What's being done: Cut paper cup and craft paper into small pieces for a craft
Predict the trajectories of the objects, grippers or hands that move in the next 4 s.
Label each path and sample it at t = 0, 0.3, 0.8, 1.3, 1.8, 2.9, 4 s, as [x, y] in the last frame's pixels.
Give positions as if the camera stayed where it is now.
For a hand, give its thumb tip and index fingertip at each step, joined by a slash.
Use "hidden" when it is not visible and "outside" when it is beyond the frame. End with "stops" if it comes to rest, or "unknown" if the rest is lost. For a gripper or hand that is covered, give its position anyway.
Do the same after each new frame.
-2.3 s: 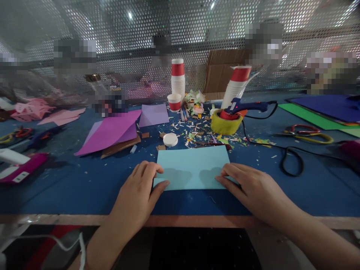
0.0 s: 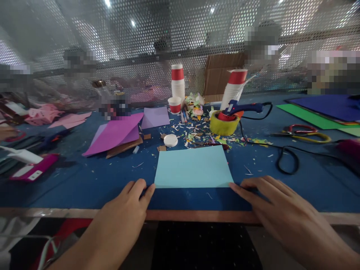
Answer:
light blue paper sheet: [192, 167] [193, 167] [193, 166] [180, 114] [160, 107] [163, 178] [169, 176]
small dark scissors: hidden hidden hidden [208, 145] [208, 145] [212, 146] [221, 192]
left hand: [133, 206]/[154, 188] [134, 203]/[152, 189] [143, 197]/[156, 186] [177, 141]/[179, 144] [171, 118]/[169, 118] [173, 203]/[172, 185] [186, 185]/[183, 184]
right hand: [259, 199]/[232, 188] [244, 184]/[233, 177] [232, 167]/[234, 172] [220, 121]/[225, 122] [208, 135]/[210, 138] [211, 149]/[213, 152] [234, 196]/[233, 199]

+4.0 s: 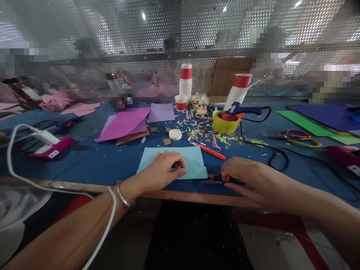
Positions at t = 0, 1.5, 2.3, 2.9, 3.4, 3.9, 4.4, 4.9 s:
small dark scissors: [217, 178] [196, 184] [176, 184] [164, 186] [157, 186] [144, 185] [139, 194] [227, 156]
left hand: [187, 171]/[184, 171] [185, 177]/[199, 172] [187, 176]/[198, 170] [179, 178]/[198, 170] [177, 180]/[199, 170] [183, 176]/[199, 171] [186, 180]/[199, 169] [185, 182]/[184, 167]
right hand: [228, 182]/[226, 185] [209, 186]/[205, 191] [186, 186]/[188, 190] [172, 188]/[171, 194] [168, 188]/[167, 195] [151, 187]/[153, 195] [145, 196]/[146, 204] [230, 161]/[228, 162]

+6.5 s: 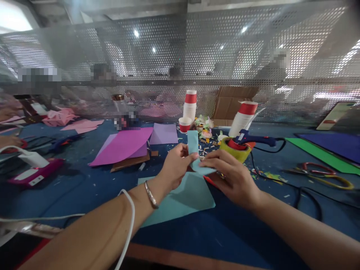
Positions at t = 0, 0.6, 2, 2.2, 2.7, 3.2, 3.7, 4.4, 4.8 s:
light blue paper strip: [195, 156] [212, 161] [212, 168] [213, 168] [214, 170] [214, 173] [210, 175] [214, 179] [218, 171]
left hand: [202, 153]/[194, 152] [211, 163]/[211, 171] [217, 171]/[212, 177] [218, 171]/[212, 179] [222, 190]/[223, 181] [223, 181]/[215, 179] [217, 170]/[205, 178] [227, 201]/[219, 194] [231, 216]/[228, 197]
right hand: [207, 168]/[200, 169] [211, 160]/[214, 160] [215, 158]/[219, 158] [215, 158]/[220, 158] [216, 158]/[220, 159] [216, 159]/[220, 161] [214, 160]/[219, 162] [213, 160]/[217, 163] [219, 152]/[223, 156]

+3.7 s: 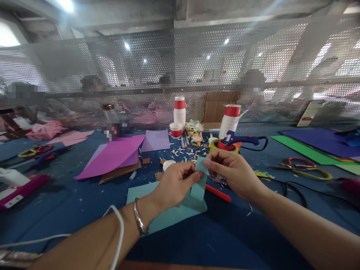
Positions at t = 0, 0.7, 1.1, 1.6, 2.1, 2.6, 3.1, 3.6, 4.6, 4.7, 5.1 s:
light blue paper strip: [199, 178] [203, 183] [206, 173] [194, 176] [191, 165] [198, 164] [190, 168] [196, 172] [188, 174] [192, 177] [192, 186]
left hand: [206, 173]/[195, 182] [216, 204]/[209, 197] [220, 219]/[218, 199] [201, 167]/[194, 169] [196, 161]/[189, 166] [199, 166]/[200, 168] [194, 158]/[192, 165] [196, 163]/[199, 165] [194, 158]/[195, 167] [196, 161]/[198, 171] [201, 167]/[196, 182]
right hand: [202, 163]/[207, 165] [201, 163]/[206, 166] [207, 155]/[212, 159] [203, 165]/[202, 160] [201, 176]/[195, 177] [201, 168]/[201, 171] [199, 179]/[197, 176] [203, 164]/[206, 167] [199, 177]/[198, 171] [203, 165]/[203, 163] [199, 167]/[202, 171]

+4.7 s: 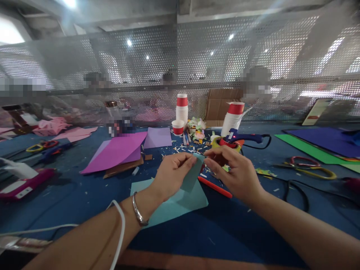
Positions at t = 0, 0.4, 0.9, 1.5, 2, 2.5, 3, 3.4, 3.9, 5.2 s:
light blue paper strip: [193, 173] [193, 181] [193, 186] [194, 188] [189, 165] [194, 160] [196, 162] [198, 165] [199, 166] [201, 168]
left hand: [198, 157]/[200, 167] [202, 163]/[198, 178] [202, 167]/[201, 183] [209, 178]/[207, 182] [197, 157]/[196, 160] [198, 156]/[197, 166] [195, 158]/[192, 171] [198, 163]/[198, 176] [201, 168]/[199, 177] [210, 179]/[207, 182]
right hand: [204, 161]/[204, 159] [201, 163]/[203, 167] [201, 163]/[203, 169] [200, 163]/[202, 167] [202, 177]/[192, 174] [201, 168]/[201, 169] [203, 164]/[203, 165] [202, 164]/[204, 166] [202, 163]/[205, 164] [205, 161]/[207, 164]

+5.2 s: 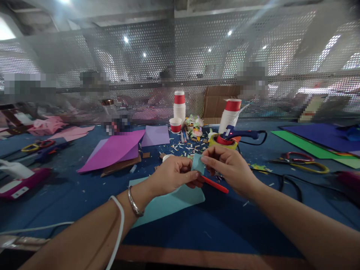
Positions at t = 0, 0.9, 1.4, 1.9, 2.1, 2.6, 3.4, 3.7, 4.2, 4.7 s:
light blue paper strip: [197, 164] [193, 161] [192, 158] [194, 160] [194, 161] [196, 161] [194, 161] [195, 162] [198, 162] [197, 159]
left hand: [206, 175]/[203, 178] [198, 158]/[189, 163] [196, 157]/[191, 160] [196, 155]/[196, 162] [197, 156]/[197, 165] [200, 160]/[197, 165] [203, 167]/[196, 171] [203, 167]/[195, 171] [202, 167]/[200, 173] [202, 162]/[196, 163]

